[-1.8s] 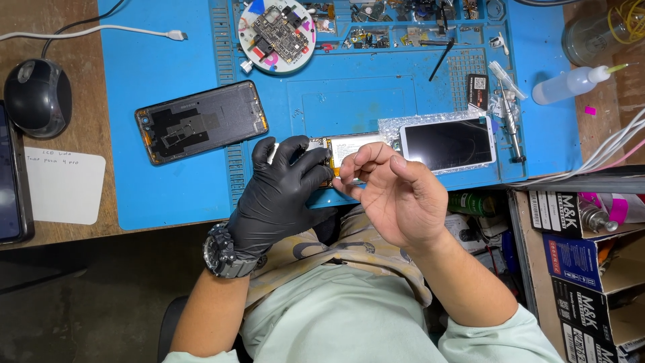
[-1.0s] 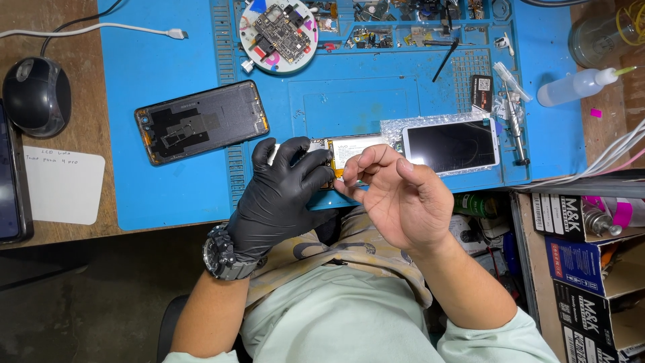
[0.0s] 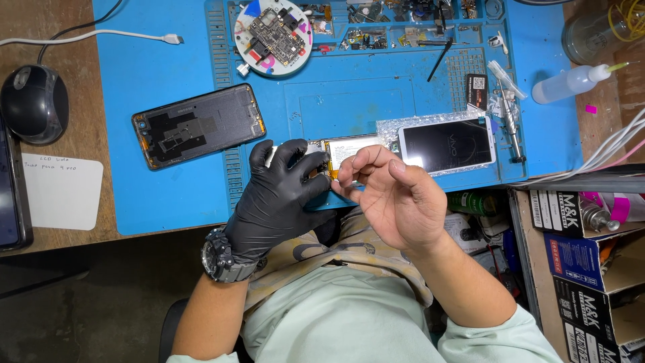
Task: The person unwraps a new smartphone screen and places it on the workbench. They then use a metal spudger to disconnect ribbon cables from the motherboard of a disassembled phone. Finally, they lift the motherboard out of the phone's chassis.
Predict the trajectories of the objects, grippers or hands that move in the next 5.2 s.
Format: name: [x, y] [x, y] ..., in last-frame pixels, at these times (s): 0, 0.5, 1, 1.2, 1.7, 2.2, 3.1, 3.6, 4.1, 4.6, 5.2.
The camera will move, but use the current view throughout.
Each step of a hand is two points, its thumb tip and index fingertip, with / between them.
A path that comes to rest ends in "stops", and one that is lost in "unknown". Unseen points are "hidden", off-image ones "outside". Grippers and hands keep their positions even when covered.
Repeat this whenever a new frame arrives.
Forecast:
left hand: [338, 213]/[324, 185] [343, 211]/[326, 176] [340, 208]/[327, 176] [341, 209]/[327, 176] [342, 209]/[329, 177] [343, 210]/[328, 179] [339, 211]/[328, 173] [339, 212]/[328, 173] [340, 210]/[331, 174] [321, 191]/[326, 180] [314, 195]/[327, 175]
right hand: [397, 167]/[357, 164] [401, 164]/[361, 164] [402, 163]/[363, 162] [404, 164]/[364, 163] [371, 261]/[369, 240] [362, 247]/[369, 232] [408, 246]/[420, 233] [413, 241]/[439, 229] [407, 250]/[437, 238] [381, 266]/[379, 269] [368, 265]/[366, 268]

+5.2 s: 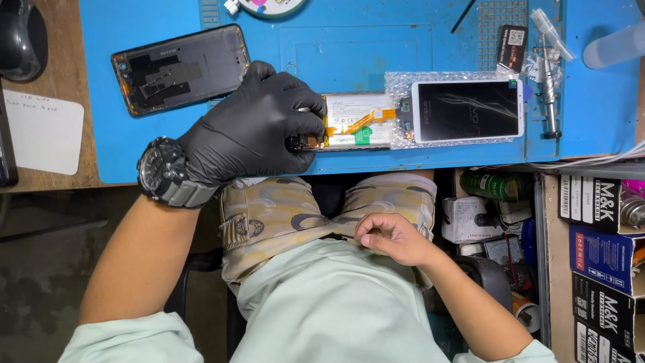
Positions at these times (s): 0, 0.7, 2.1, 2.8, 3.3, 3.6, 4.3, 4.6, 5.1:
left hand: [304, 156]/[318, 134] [303, 153]/[312, 139] [322, 161]/[322, 135] [318, 158]/[320, 134] stops
right hand: [362, 238]/[360, 242] [364, 233]/[359, 239] [374, 226]/[394, 189] stops

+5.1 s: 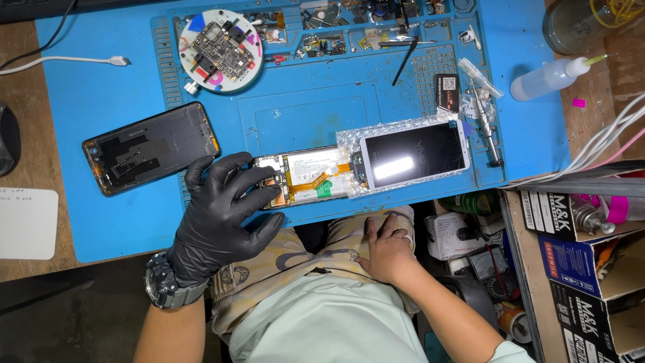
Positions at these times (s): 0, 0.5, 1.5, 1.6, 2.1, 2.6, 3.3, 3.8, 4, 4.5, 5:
left hand: [283, 214]/[277, 194] [282, 216]/[271, 176] [280, 219]/[274, 179] [282, 217]/[275, 189] [271, 170]/[265, 174] [275, 161]/[259, 171] [269, 213]/[259, 191] [269, 207]/[259, 196] [269, 209]/[263, 197] stops
right hand: [356, 259]/[371, 219] [356, 259]/[372, 220] [356, 259]/[371, 220] [356, 261]/[373, 221] [356, 263]/[372, 222] [356, 263]/[372, 221] [316, 214]/[319, 215] [278, 169]/[294, 175] [282, 172]/[292, 179] [284, 166]/[291, 166] [285, 189]/[294, 189]

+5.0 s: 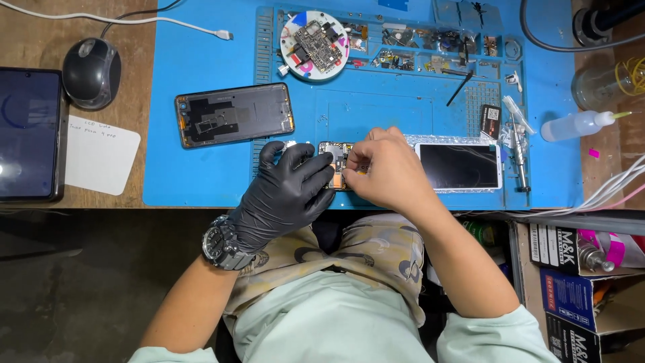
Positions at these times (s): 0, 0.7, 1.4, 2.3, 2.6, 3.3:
orange ribbon cable: hidden hidden [371, 173] hidden hidden [380, 201]
right hand: [347, 172]/[355, 174] [343, 175]/[345, 168] [365, 166]/[346, 161] [346, 165]/[326, 166] [357, 152]/[342, 156] [524, 161]/[523, 152]

